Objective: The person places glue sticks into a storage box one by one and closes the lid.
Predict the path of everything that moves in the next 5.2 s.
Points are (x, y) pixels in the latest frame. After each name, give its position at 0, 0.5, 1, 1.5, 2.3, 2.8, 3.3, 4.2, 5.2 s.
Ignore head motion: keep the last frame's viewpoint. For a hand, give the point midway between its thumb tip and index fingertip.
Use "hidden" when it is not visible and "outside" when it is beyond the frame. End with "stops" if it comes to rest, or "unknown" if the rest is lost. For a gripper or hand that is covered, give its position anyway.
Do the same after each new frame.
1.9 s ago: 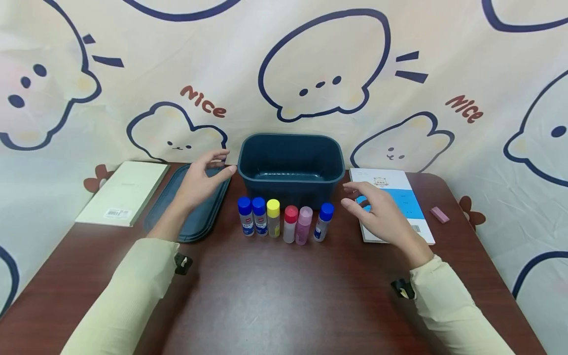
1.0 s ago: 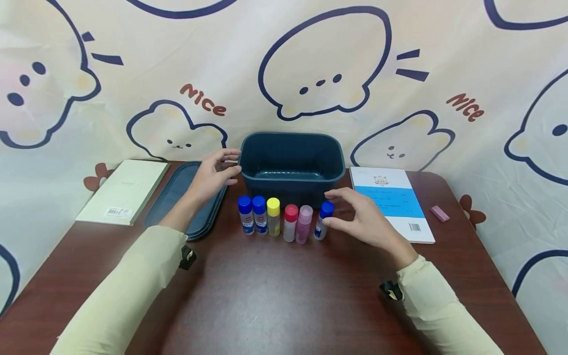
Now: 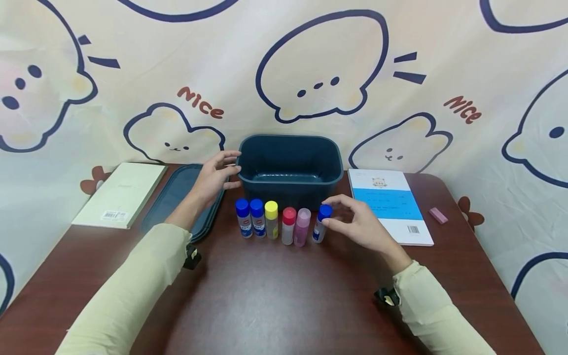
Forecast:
blue-capped glue stick: (321, 224) (325, 221) (327, 211) (329, 199) (326, 187) (322, 180) (319, 174) (317, 163) (305, 159)
right hand: (318, 212) (323, 207) (325, 197) (330, 183) (332, 172) (333, 167) (333, 161) (326, 150) (303, 140)

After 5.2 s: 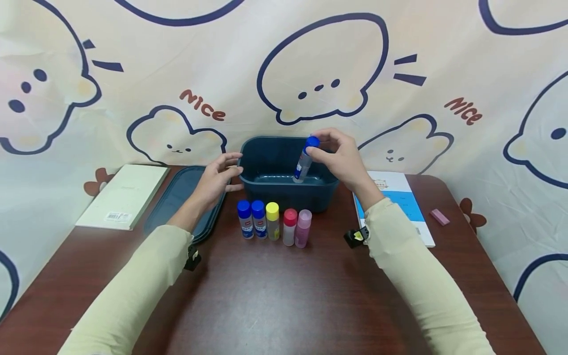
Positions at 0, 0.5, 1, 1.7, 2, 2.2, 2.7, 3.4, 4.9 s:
right hand: (304, 141) (299, 142) (297, 144) (296, 146) (296, 147) (295, 149) (294, 151) (296, 148) (308, 140)

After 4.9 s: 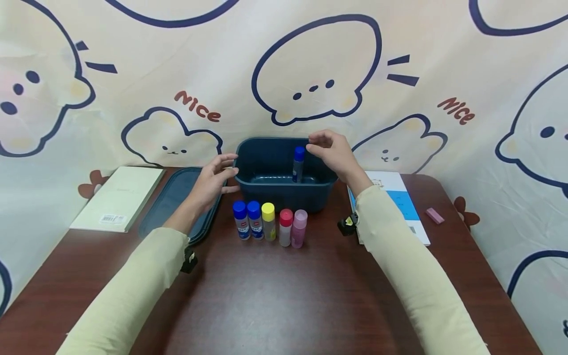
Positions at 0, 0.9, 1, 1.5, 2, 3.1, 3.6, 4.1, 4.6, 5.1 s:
pink glue stick: (299, 229) (299, 229) (299, 229) (299, 229) (299, 229) (299, 228) (299, 229) (301, 225) (303, 208) (307, 192)
right hand: (303, 141) (296, 155) (295, 158) (296, 172) (298, 188) (291, 217) (292, 218) (295, 212) (299, 192) (303, 174)

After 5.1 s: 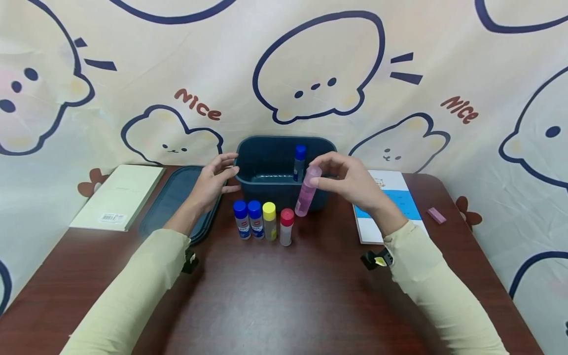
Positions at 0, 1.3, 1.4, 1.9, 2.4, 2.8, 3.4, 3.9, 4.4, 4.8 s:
pink glue stick: (308, 191) (304, 162) (304, 162) (301, 165) stops
right hand: (304, 173) (312, 147) (310, 148) (304, 151) (299, 154) (298, 154) (298, 153) (296, 154) (294, 158) (294, 160)

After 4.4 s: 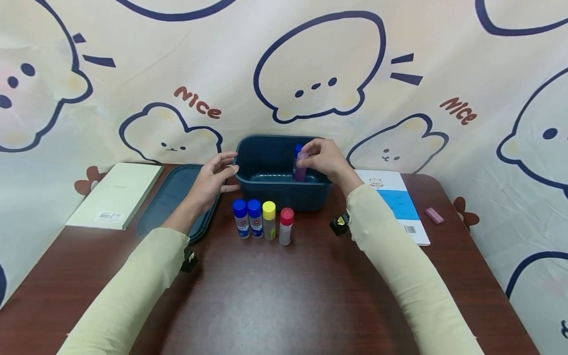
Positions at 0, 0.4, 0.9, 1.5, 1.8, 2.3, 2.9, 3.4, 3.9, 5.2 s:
right hand: (294, 157) (294, 160) (293, 158) (297, 151) (296, 152) (292, 158) (292, 174) (291, 195) (287, 207) (281, 208)

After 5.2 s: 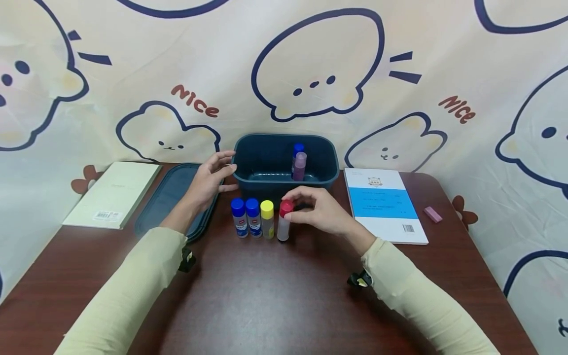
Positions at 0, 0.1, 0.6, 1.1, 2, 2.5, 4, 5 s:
red-capped glue stick: (284, 221) (286, 217) (288, 201) (287, 184) (286, 157) (284, 155) (266, 155) (263, 161)
right hand: (279, 207) (280, 203) (283, 186) (285, 168) (294, 143) (287, 142) (259, 139) (254, 147)

